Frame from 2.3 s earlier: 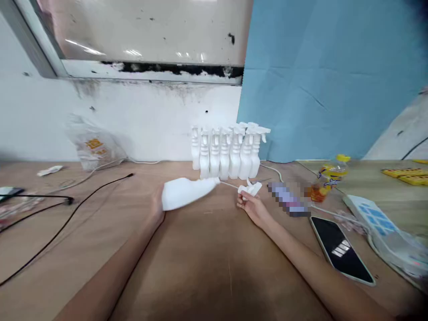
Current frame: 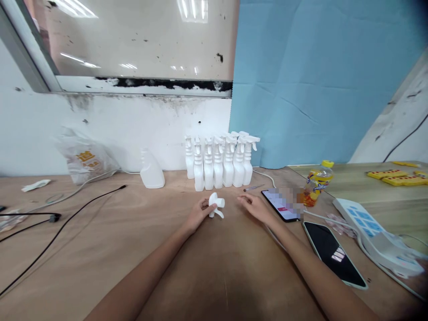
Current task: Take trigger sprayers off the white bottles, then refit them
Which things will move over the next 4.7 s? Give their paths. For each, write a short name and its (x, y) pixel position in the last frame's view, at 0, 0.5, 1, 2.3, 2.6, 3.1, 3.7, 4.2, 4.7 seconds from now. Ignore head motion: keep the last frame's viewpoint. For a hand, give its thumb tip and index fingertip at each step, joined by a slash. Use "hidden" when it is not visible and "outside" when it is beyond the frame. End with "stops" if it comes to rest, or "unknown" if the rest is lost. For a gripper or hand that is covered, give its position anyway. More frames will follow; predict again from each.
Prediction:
white trigger sprayer: (216, 204) (198, 203) (196, 207) (200, 214) (199, 213) (202, 217) (198, 215) (203, 209) (203, 213)
small screwdriver: (254, 188) (242, 193) (224, 200) (225, 223) (225, 224) (223, 237) (219, 237) (227, 224) (233, 220)
left hand: (207, 205)/(206, 201) (189, 194)/(192, 198) (187, 193)/(188, 203) (195, 196)/(193, 211) (195, 197)/(193, 211) (198, 200)/(195, 213) (194, 197)/(193, 212) (198, 202)/(196, 205) (197, 206)/(192, 209)
right hand: (228, 199)/(226, 198) (236, 194)/(230, 196) (224, 197)/(229, 196) (209, 222)/(214, 228) (209, 222)/(211, 227) (210, 230)/(213, 243) (206, 234)/(206, 243) (215, 219)/(218, 230) (219, 215)/(227, 224)

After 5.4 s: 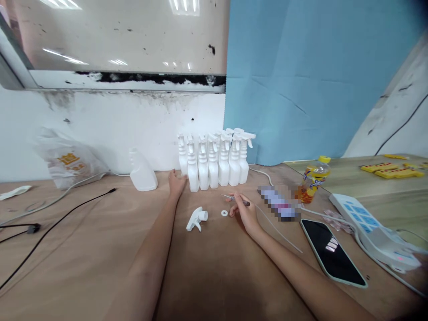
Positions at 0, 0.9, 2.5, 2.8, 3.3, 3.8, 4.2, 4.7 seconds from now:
white plastic bottle: (183, 161) (179, 202) hidden (182, 232) (150, 188) (164, 177) stops
white trigger sprayer: (181, 139) (171, 154) (244, 199) (243, 220) (266, 185) (240, 193) (232, 198) (227, 202)
thin translucent dip tube: hidden hidden hidden hidden (253, 246) (264, 245) (263, 246) (269, 251)
left hand: (175, 175)/(165, 168) (159, 212)/(164, 201) unknown
right hand: (226, 193)/(219, 196) (226, 197)/(220, 197) (228, 207)/(223, 199) (231, 221)/(224, 207) (255, 190)/(246, 189) (234, 198)/(235, 197) (226, 201)/(227, 200) (220, 205)/(220, 201)

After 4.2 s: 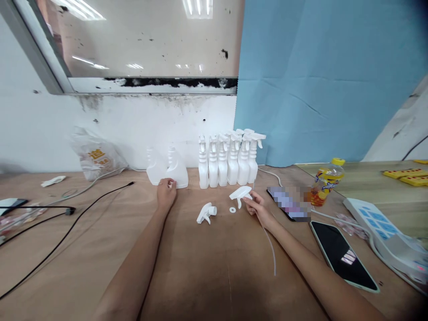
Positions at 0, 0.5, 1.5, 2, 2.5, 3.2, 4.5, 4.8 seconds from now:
white trigger sprayer: (206, 212) (206, 212) (206, 212) (209, 210) (201, 201) stops
white trigger sprayer: (240, 194) (236, 197) (246, 190) (249, 189) (222, 210) (203, 211) stops
small screwdriver: hidden hidden hidden (265, 184) (236, 210) (234, 211) (227, 230) (229, 227)
thin translucent dip tube: (270, 242) (275, 248) (285, 247) (285, 242) (284, 236) stops
left hand: (164, 182)/(162, 179) (178, 190)/(174, 183) (183, 198)/(183, 194) (205, 221)/(206, 219) (210, 219)/(206, 203) (192, 202)/(194, 209) (193, 200)/(195, 214) (195, 201)/(199, 208)
right hand: (234, 198)/(235, 198) (229, 202)/(229, 198) (239, 195)/(238, 190) (243, 193)/(242, 185) (218, 216)/(213, 206) (226, 206)/(215, 209) (210, 233)/(200, 224) (213, 229)/(203, 226)

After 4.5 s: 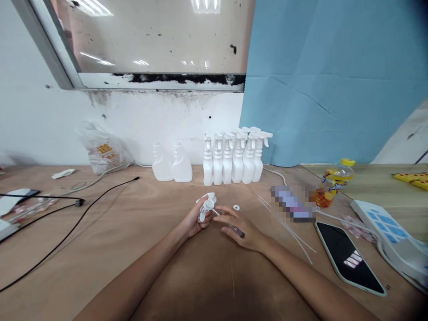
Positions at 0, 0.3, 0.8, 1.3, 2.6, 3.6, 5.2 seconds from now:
white plastic bottle: (208, 169) (208, 169) (208, 169) (208, 169) (203, 196) (225, 225) (180, 191)
white trigger sprayer: (207, 209) (209, 208) (212, 216) (214, 217) (216, 214) stops
white trigger sprayer: (208, 140) (208, 140) (208, 140) (208, 140) (210, 145) (261, 184) (276, 177)
small screwdriver: (231, 226) (234, 224) (254, 205) (259, 210) (257, 203) hidden hidden
left hand: (198, 196)/(200, 210) (201, 197)/(203, 204) (205, 210)/(201, 211) (202, 205)/(200, 203) (183, 198)/(187, 194) (206, 218)/(212, 212) (161, 192)/(166, 186)
right hand: (214, 229)/(204, 220) (218, 225)/(208, 222) (240, 199)/(234, 207) (246, 196)/(245, 214) (256, 184)/(250, 195) (248, 193)/(247, 191) (271, 180)/(268, 177)

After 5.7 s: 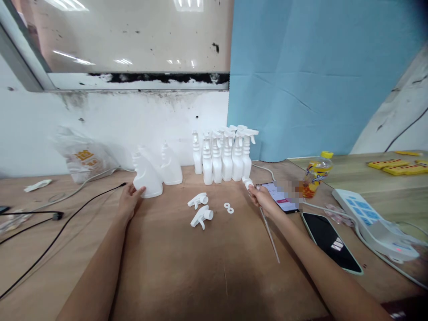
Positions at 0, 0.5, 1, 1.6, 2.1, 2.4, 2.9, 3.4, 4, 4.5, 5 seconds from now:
white trigger sprayer: (248, 183) (244, 183) (238, 180) (209, 210) (204, 210) (199, 210) (201, 213) (200, 214) (201, 216) (199, 219) (204, 229)
small screwdriver: hidden hidden hidden (226, 216) (236, 203) (230, 215) (233, 211) (229, 225) (231, 220) (230, 227) (236, 225)
thin translucent dip tube: (270, 232) (280, 239) (281, 253) (265, 234) stops
left hand: (134, 186)/(129, 181) (133, 184)/(126, 179) (173, 199)/(172, 199) (198, 212)/(200, 205) (188, 202)/(192, 203) (191, 204)/(190, 202) (192, 207)/(192, 203) (187, 208)/(191, 211) (189, 208)/(198, 218) (189, 211)/(194, 227) (200, 217)/(202, 214)
right hand: (236, 186)/(243, 192) (236, 187)/(233, 183) (239, 191)/(231, 176) (214, 217)/(203, 203) (221, 201)/(214, 204) (212, 219)/(207, 215) (211, 207)/(210, 215) (207, 223)/(203, 222) (210, 213)/(203, 218) (207, 219)/(198, 223) (209, 217)/(206, 233)

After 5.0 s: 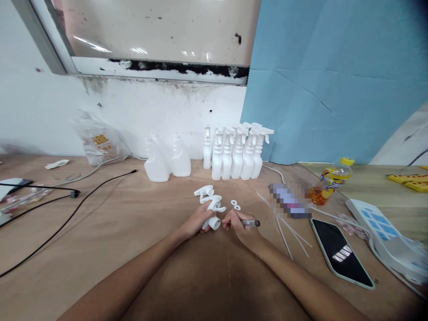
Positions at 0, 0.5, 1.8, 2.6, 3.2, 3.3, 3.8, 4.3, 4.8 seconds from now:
white trigger sprayer: (211, 223) (207, 213) (210, 214) (206, 212) (189, 196) (191, 198) (198, 201) (200, 210) (200, 210)
small screwdriver: (245, 223) (236, 232) (241, 230) (240, 225) (255, 204) (257, 201) (256, 193) (252, 186) (252, 186)
white ring gasket: hidden hidden hidden hidden (236, 197) (235, 200) (236, 208) stops
left hand: (208, 211)/(210, 209) (200, 202)/(198, 213) (203, 204)/(202, 214) (199, 200)/(194, 219) (185, 192)/(182, 192) (186, 194)/(182, 196) (193, 197)/(191, 186) (188, 176)/(190, 175) (198, 167)/(187, 156)
right hand: (218, 212)/(213, 227) (208, 224)/(205, 223) (211, 215)/(209, 223) (210, 217)/(200, 208) (232, 194)/(224, 197) (233, 192)/(226, 193) (237, 189)/(232, 193) (234, 181)/(230, 188) (234, 180)/(229, 188)

